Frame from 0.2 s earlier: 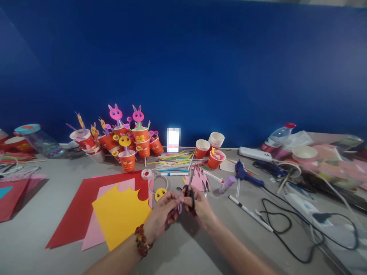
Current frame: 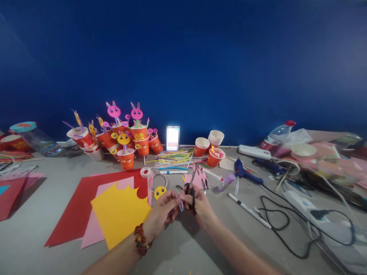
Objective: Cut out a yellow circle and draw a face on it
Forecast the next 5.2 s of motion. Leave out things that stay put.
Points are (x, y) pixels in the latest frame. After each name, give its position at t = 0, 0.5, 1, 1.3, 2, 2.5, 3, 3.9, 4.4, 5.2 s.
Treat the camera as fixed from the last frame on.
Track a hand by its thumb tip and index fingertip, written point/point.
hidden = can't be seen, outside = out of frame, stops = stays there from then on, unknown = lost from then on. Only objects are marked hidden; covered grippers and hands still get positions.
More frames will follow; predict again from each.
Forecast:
black-handled scissors: (192, 192) (191, 195) (191, 197) (192, 205) (191, 218) stops
pink and purple paper ear: (181, 205) (178, 208) (181, 205) (177, 199) stops
right hand: (181, 194)/(185, 191) (180, 201)/(187, 195) (180, 204)/(187, 197) (184, 208)/(188, 210) (188, 225)/(194, 230) (190, 227)/(196, 233) (188, 229)/(197, 233) (186, 232)/(198, 230) stops

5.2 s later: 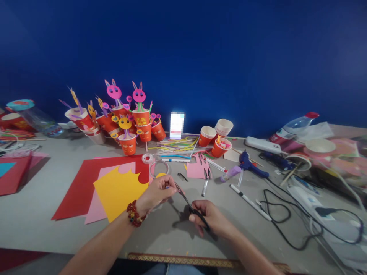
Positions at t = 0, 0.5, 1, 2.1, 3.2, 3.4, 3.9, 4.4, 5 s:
black-handled scissors: (192, 207) (192, 207) (192, 208) (200, 189) (184, 206) (185, 206) (204, 206) (205, 213) (216, 226)
pink and purple paper ear: (178, 189) (178, 189) (177, 190) (181, 192) (172, 196) (172, 196) (170, 195) (174, 205) (183, 203)
left hand: (179, 189)/(172, 189) (179, 189)/(172, 189) (179, 189)/(172, 189) (183, 190)/(178, 192) (179, 188)/(173, 190) (180, 188)/(173, 191) (177, 183)/(175, 184) (187, 192)/(184, 195) (179, 191)/(179, 187)
right hand: (186, 219)/(197, 218) (188, 219)/(197, 218) (186, 220)/(197, 217) (180, 188)/(187, 190) (179, 210)/(183, 217) (178, 209)/(183, 217) (206, 212)/(210, 210) (206, 212)/(207, 208) (184, 197)/(187, 200)

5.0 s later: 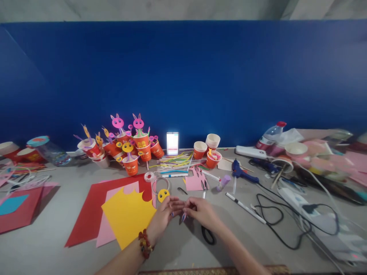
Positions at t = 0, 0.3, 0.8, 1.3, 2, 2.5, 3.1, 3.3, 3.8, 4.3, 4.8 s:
yellow paper circle with face: (163, 196) (163, 196) (163, 196) (167, 200) (166, 199) (165, 199) (164, 199) (165, 200) (178, 223) (175, 205) (175, 203)
purple and white glue stick: (222, 185) (222, 185) (222, 185) (222, 186) (187, 209) (204, 203) (200, 209) (197, 210) (190, 229) (197, 213) (209, 209)
purple glue stick cap: (227, 179) (227, 179) (227, 179) (226, 181) (181, 202) (172, 175) (173, 183) stops
left hand: (179, 205)/(179, 201) (179, 208)/(183, 203) (166, 200)/(165, 189) (166, 198)/(169, 193) (184, 195)/(184, 203) (172, 173)/(171, 175) (165, 196)/(160, 196) (164, 197)/(162, 199) (177, 216)/(173, 210) (179, 207)/(185, 201) (176, 204)/(181, 201)
right hand: (185, 210)/(188, 213) (185, 212)/(182, 214) (226, 194)/(227, 194) (221, 184)/(222, 183) (182, 211)/(182, 210) (201, 205)/(201, 204) (200, 213)/(197, 202) (194, 213)/(194, 204) (182, 215)/(181, 218) (186, 210)/(190, 209) (206, 210)/(204, 202)

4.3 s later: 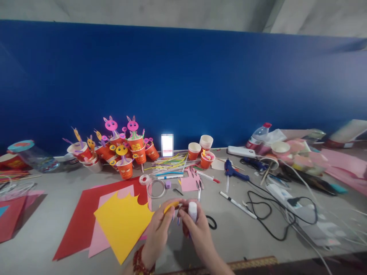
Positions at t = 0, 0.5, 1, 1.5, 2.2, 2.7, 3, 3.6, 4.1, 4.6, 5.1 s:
yellow paper circle with face: (171, 206) (170, 204) (174, 205) (178, 207) (177, 208) (176, 209) (177, 209) (180, 204) (178, 209) stops
purple and white glue stick: (193, 212) (206, 208) (214, 204) (195, 216) (189, 214) (191, 212) (192, 211) (188, 214) (192, 209) stops
left hand: (175, 208)/(180, 201) (172, 204)/(176, 202) (176, 206)/(181, 204) (179, 210)/(184, 206) (178, 213)/(184, 212) (178, 214)/(185, 212) (179, 213)/(185, 212) (179, 214)/(186, 205) (179, 212)/(184, 203) (178, 212)/(182, 203) (178, 214)/(179, 204)
right hand: (182, 210)/(186, 209) (201, 209)/(199, 201) (210, 203)/(209, 201) (190, 215)/(189, 207) (185, 213)/(183, 205) (185, 212)/(184, 204) (185, 211)/(185, 207) (185, 210)/(185, 209) (185, 208)/(187, 205) (187, 206)/(189, 204) (185, 211)/(186, 208)

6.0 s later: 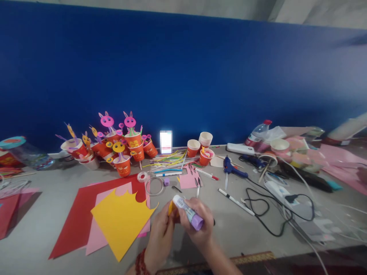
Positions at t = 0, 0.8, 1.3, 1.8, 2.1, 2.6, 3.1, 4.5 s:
yellow paper circle with face: (171, 207) (170, 206) (169, 207) (155, 200) (154, 200) (150, 203) (162, 201) (162, 201)
purple and white glue stick: (188, 212) (213, 195) (222, 198) (216, 194) stops
purple glue stick cap: (166, 182) (166, 182) (166, 182) (166, 182) (166, 182) (175, 178) (224, 184) (220, 186)
left hand: (175, 212)/(179, 203) (172, 207)/(179, 203) (170, 207)/(178, 206) (156, 202)/(161, 198) (155, 202)/(161, 197) (151, 205)/(157, 201) (162, 203)/(169, 202) (163, 202)/(169, 202)
right hand: (182, 209)/(183, 206) (207, 192)/(209, 189) (220, 200)/(222, 190) (212, 196)/(216, 186) (204, 196)/(207, 185) (177, 179)/(174, 173) (225, 184)/(223, 179) (219, 193)/(218, 180)

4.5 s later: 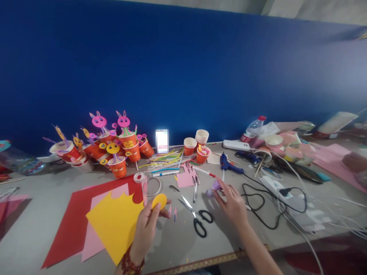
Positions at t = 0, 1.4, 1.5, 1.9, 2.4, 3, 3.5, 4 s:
yellow paper circle with face: (159, 202) (168, 204) (168, 204) (167, 207) (158, 210) (162, 214) (171, 223) (169, 224)
left hand: (160, 204)/(166, 202) (166, 212)/(165, 193) (165, 212)/(164, 194) (165, 207)/(163, 200) (161, 211)/(158, 209) (164, 214)/(163, 211) (172, 225)/(177, 225) (172, 225)/(176, 226)
right hand: (216, 191)/(215, 178) (166, 222)/(168, 221) (168, 215)/(169, 220) (175, 212)/(177, 216) (179, 211)/(178, 207) (178, 210)/(178, 210) (173, 212)/(177, 213) (179, 214)/(176, 212)

